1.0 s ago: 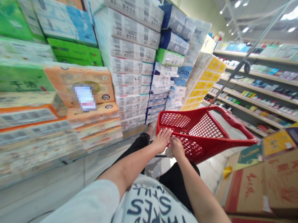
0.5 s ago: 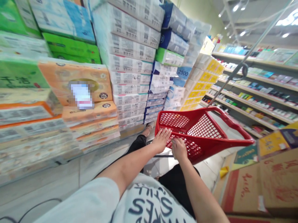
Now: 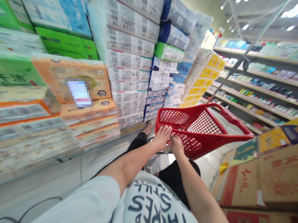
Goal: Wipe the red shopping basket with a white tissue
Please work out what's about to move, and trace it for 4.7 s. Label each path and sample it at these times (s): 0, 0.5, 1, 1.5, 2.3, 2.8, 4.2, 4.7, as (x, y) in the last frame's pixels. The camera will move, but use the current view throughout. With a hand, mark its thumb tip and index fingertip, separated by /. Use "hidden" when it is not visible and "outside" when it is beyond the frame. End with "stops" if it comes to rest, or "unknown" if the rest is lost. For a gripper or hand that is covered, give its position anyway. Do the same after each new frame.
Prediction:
crumpled white tissue: (169, 147) (173, 140) (171, 144) (174, 142) (175, 141) (177, 140) (182, 139) (179, 142)
right hand: (173, 139)/(170, 137) (176, 137)/(173, 134) (175, 138)/(172, 135) (177, 138)/(173, 136) (178, 139)/(176, 137) (180, 138)/(177, 135) (185, 138)/(183, 135) (183, 139)/(181, 137)

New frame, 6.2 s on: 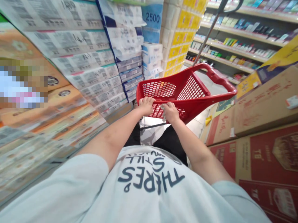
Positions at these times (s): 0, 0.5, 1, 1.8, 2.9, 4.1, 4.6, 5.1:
red shopping basket cart: (178, 95) (177, 94) (177, 95) (178, 95) (175, 97) (175, 98) (173, 97) (172, 99)
left hand: (152, 109)/(155, 102) (152, 109)/(156, 101) (152, 109)/(155, 101) (152, 109)/(155, 102) (150, 107)/(153, 102) (148, 105)/(150, 100) (164, 99)/(163, 100) (161, 100)/(159, 102)

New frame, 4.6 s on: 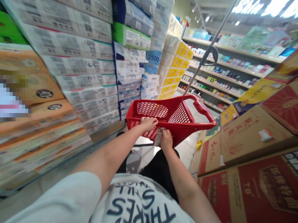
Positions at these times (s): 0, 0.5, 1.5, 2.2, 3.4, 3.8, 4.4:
red shopping basket cart: (167, 121) (166, 123) (166, 121) (165, 122) (168, 113) (167, 114) (170, 114)
crumpled white tissue: (159, 137) (156, 141) (157, 138) (155, 131) (148, 122) (149, 118) (151, 112)
left hand: (158, 123)/(157, 123) (156, 123)/(153, 124) (156, 125)/(155, 123) (153, 129)/(159, 123) (146, 119)/(144, 114) unknown
right hand: (162, 136)/(159, 132) (158, 137)/(155, 134) (161, 136)/(158, 131) (168, 124)/(166, 120) (175, 121)/(174, 116) (172, 121)/(168, 117) (163, 117)/(163, 117)

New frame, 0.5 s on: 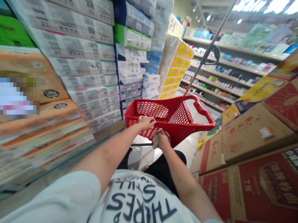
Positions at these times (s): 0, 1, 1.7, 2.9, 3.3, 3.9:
red shopping basket cart: (166, 121) (166, 119) (165, 119) (168, 111) (168, 112) (170, 112)
crumpled white tissue: (156, 139) (158, 136) (156, 129) (149, 120) (150, 116) (152, 110)
left hand: (156, 121)/(154, 122) (157, 123)/(155, 121) (154, 127)/(160, 121) (147, 117)/(146, 112) unknown
right hand: (159, 135)/(156, 132) (161, 133)/(159, 129) (168, 121)/(166, 118) (175, 118)/(174, 114) (172, 119)/(168, 115) (163, 115)/(163, 115)

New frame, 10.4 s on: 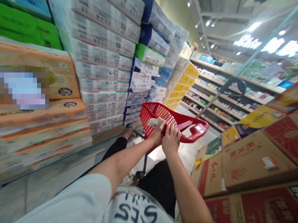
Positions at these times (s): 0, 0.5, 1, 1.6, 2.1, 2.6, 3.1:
crumpled white tissue: hidden (156, 127) (155, 131) (153, 121) (161, 119) (156, 119) (159, 118)

